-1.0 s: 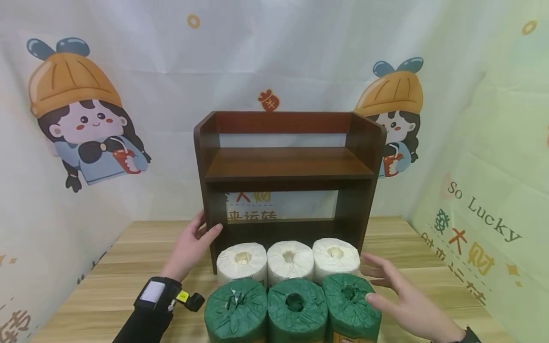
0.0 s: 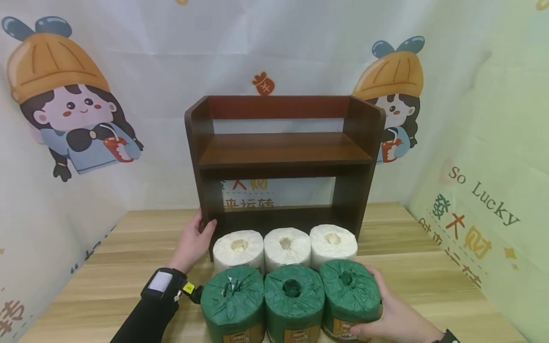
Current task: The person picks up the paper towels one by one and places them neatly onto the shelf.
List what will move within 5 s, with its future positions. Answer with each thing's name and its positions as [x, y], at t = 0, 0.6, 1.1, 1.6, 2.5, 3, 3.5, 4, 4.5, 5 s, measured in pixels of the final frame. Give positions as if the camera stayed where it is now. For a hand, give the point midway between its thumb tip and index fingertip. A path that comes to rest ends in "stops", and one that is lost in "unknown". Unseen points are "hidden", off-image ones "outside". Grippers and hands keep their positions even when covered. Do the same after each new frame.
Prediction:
green-wrapped paper roll: [350, 299] [350, 298] [353, 297] [359, 294] [357, 186] [346, 142] [339, 136] [338, 132] [338, 127] [337, 124]
right hand: [341, 284] [338, 281] [343, 280] [349, 276] [347, 176] [333, 137] [336, 129] [336, 129] stops

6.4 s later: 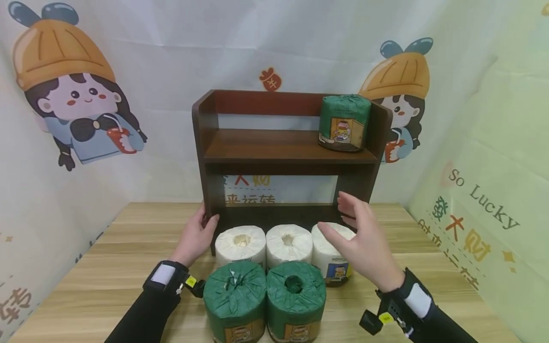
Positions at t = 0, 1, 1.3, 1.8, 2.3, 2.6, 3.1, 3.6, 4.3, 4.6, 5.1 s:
green-wrapped paper roll: [295, 302] [296, 301] [296, 301] [296, 301] [298, 302] [299, 301] [306, 273] [313, 210] [313, 169] [313, 163] [311, 151]
right hand: [319, 207] [296, 280] [292, 285] [292, 286] [293, 286] [295, 285] [301, 258] [309, 200] [311, 161] [311, 155] [309, 145]

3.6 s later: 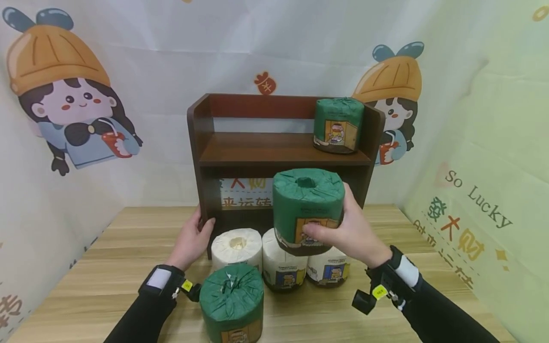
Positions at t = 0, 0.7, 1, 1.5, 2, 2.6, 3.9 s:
green-wrapped paper roll: [308, 212] [307, 171] [308, 164] [305, 153] [300, 142] [298, 132] [294, 126]
right hand: [304, 201] [305, 163] [306, 157] [304, 147] [300, 137] [298, 140] [298, 153]

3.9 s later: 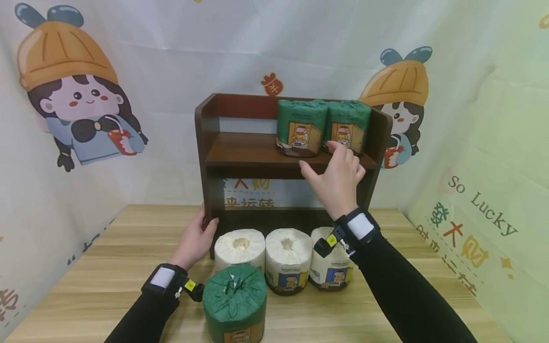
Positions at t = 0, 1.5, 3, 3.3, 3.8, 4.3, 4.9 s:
green-wrapped paper roll: [235, 305] [235, 305] [236, 307] [235, 303] [243, 257] [247, 210] [252, 158]
right hand: [304, 155] [247, 284] [240, 295] [240, 287] [247, 242] [249, 199] [257, 152]

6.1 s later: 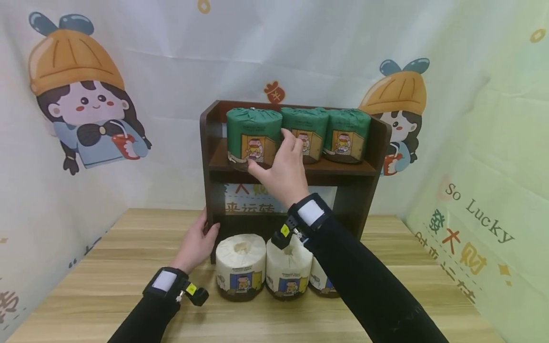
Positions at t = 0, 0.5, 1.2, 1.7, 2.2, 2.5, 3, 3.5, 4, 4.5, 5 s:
white-wrapped paper roll: [240, 268] [240, 268] [240, 268] [240, 268] [240, 268] [240, 268] [246, 264] [245, 265] [244, 265] [243, 256] [245, 246]
right hand: [259, 147] [246, 162] [244, 168] [279, 176] [337, 190] [353, 200] [344, 217] stops

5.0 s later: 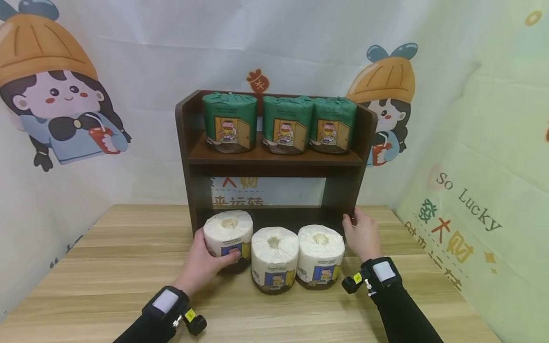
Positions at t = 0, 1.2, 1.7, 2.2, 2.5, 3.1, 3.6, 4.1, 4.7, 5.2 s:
white-wrapped paper roll: [228, 242] [232, 241] [228, 236] [227, 226] [225, 221] stops
white-wrapped paper roll: [274, 260] [274, 260] [274, 260] [274, 260] [274, 260] [274, 260] [274, 260] [274, 260] [272, 256] [270, 242]
left hand: [223, 234] [221, 238] [230, 245] [233, 239] [233, 239] [250, 234] [266, 249] [265, 250] [263, 245] [263, 233]

